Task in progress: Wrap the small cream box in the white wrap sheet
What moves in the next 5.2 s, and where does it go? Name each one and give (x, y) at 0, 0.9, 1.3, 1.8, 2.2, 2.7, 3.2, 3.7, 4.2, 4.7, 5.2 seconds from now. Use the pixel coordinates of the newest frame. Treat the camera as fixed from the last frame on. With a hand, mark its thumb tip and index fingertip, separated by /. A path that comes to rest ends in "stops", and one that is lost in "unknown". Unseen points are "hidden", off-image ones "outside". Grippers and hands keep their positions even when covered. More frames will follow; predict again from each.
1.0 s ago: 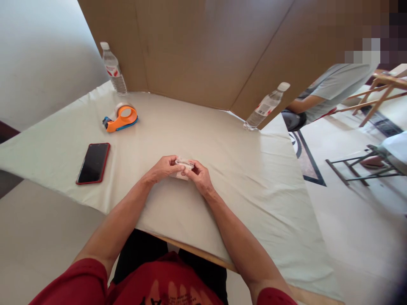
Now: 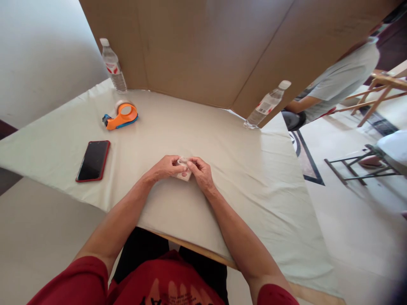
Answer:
left hand: (186, 170)/(184, 168) (185, 173)/(186, 170) (186, 172)/(185, 171) (186, 170)/(184, 172) (186, 170)/(186, 171) (187, 169)/(187, 170) (188, 169)/(186, 170) (188, 167)/(185, 170) (186, 165)/(185, 166) (187, 164)/(186, 164) (181, 153)/(180, 164)
right hand: (188, 162)/(185, 161) (191, 158)/(191, 163) (191, 158)/(190, 163) (189, 161)/(188, 165) (189, 162)/(188, 166) (188, 164)/(186, 168) (189, 168)/(184, 169) (189, 168)/(186, 167) (191, 167)/(191, 160) (187, 168)/(191, 155) (186, 166)/(189, 158)

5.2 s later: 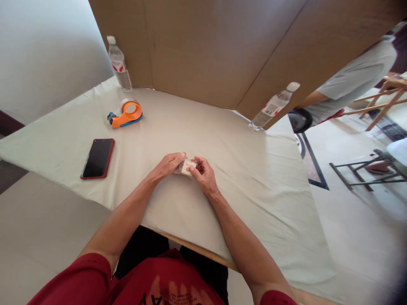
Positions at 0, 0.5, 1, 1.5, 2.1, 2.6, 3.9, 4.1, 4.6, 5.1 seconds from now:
white wrap sheet: (186, 168) (183, 165) (185, 166) (185, 165) (184, 166) (188, 163) (189, 169) (190, 166) (193, 164) (192, 159)
left hand: (186, 153)/(184, 165) (178, 152)/(177, 160) (181, 154)/(181, 162) (178, 159)/(181, 159) (179, 159)/(182, 160) (181, 160)/(185, 158) (185, 168)/(186, 159) (187, 160)/(185, 154) (189, 160)/(188, 162) (188, 158)/(189, 160)
right hand: (189, 167)/(193, 158) (191, 169)/(194, 156) (188, 173)/(193, 155) (190, 172)/(193, 158) (188, 173)/(191, 162) (189, 172)/(192, 159) (195, 165)/(196, 156) (197, 156)/(195, 147) (202, 146)/(202, 138) (193, 163)/(191, 161)

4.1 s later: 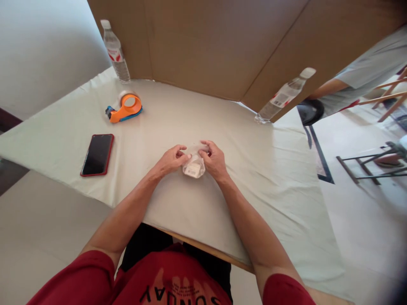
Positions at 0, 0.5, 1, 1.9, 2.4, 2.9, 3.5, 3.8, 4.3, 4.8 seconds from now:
small cream box: (193, 169) (192, 171) (191, 169) (193, 164) (191, 163) (195, 161) (195, 160) (196, 162) (196, 161) (237, 157)
white wrap sheet: (193, 162) (196, 160) (195, 155) (193, 153) (195, 153) (196, 148) (194, 149) (194, 157) stops
left hand: (190, 156)/(188, 150) (192, 156)/(190, 159) (191, 154)/(192, 156) (187, 151)/(189, 149) (190, 154)/(186, 149) (175, 149)/(174, 148) (175, 149)/(174, 147) (175, 146)/(174, 138) (182, 171)/(192, 150) (181, 168)/(192, 156)
right hand: (200, 151)/(198, 142) (205, 141)/(206, 132) (196, 159)/(194, 157) (200, 157)/(196, 157) (210, 152)/(206, 156) (215, 154)/(212, 153) (203, 159)/(201, 154) (196, 189)/(192, 191) (197, 168)/(194, 154) (244, 159)/(239, 145)

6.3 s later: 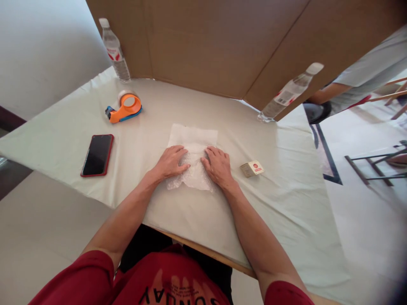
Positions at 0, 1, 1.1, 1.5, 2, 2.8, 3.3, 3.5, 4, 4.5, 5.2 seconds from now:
small cream box: (251, 169) (251, 169) (251, 169) (251, 169) (251, 169) (250, 166) (205, 159) (190, 162) (192, 158) stops
white wrap sheet: (193, 158) (193, 159) (191, 158) (192, 158) (192, 159) (191, 167) (191, 157) stops
left hand: (187, 165)/(188, 152) (189, 165)/(191, 151) (191, 171)/(193, 157) (190, 175)/(193, 160) (185, 162)/(189, 156) (183, 162)/(186, 155) (178, 158)/(186, 150) (176, 157)/(185, 149) (174, 154)/(182, 147) (169, 149)/(177, 142) (172, 151)/(180, 145)
right hand: (204, 157)/(204, 150) (202, 160)/(205, 153) (203, 160)/(204, 153) (206, 157)/(208, 152) (207, 157)/(207, 153) (242, 164)/(246, 156) (198, 163)/(197, 149) (188, 167)/(184, 150) (191, 164)/(190, 150) (188, 165)/(187, 150) (188, 165)/(185, 150)

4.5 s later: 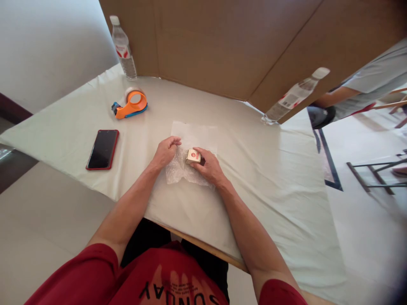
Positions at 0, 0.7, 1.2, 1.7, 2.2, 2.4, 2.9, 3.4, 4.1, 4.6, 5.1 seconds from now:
white wrap sheet: (191, 154) (191, 154) (191, 154) (191, 154) (192, 154) (192, 154) (192, 151) (193, 146) (193, 148) (194, 148) (193, 151)
left hand: (173, 147)/(181, 140) (176, 149)/(183, 144) (189, 159)/(194, 152) (191, 160)/(195, 151) (189, 162)/(196, 151) (189, 161)/(196, 151) (194, 156)/(196, 154) (192, 155)/(193, 155) (191, 155)/(189, 158) stops
right hand: (191, 163)/(191, 149) (191, 164)/(189, 148) (196, 163)/(196, 152) (196, 164)/(197, 155) (194, 183)/(192, 178) (196, 177)/(193, 178) (193, 171)/(191, 175) (194, 158)/(192, 162) (199, 158)/(200, 161) stops

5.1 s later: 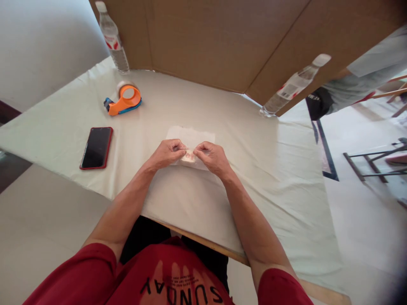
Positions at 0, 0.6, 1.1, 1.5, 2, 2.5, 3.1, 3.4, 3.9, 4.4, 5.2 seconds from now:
small cream box: (189, 157) (187, 157) (184, 157) stops
white wrap sheet: (189, 147) (189, 146) (188, 144) (184, 146) (189, 145) (189, 144) (190, 144) (190, 144) (191, 143) (193, 143) (197, 143)
left hand: (185, 152)/(183, 153) (184, 153)/(182, 154) (180, 152)/(180, 153) (171, 148)/(168, 147) (168, 151)/(164, 153) (173, 152)/(164, 148) (174, 152)/(172, 154) (178, 153)/(175, 154) (175, 153)/(173, 153) (176, 149)/(175, 150) (183, 147)/(182, 151)
right hand: (196, 151)/(196, 154) (206, 142)/(203, 145) (184, 159)/(184, 158) stops

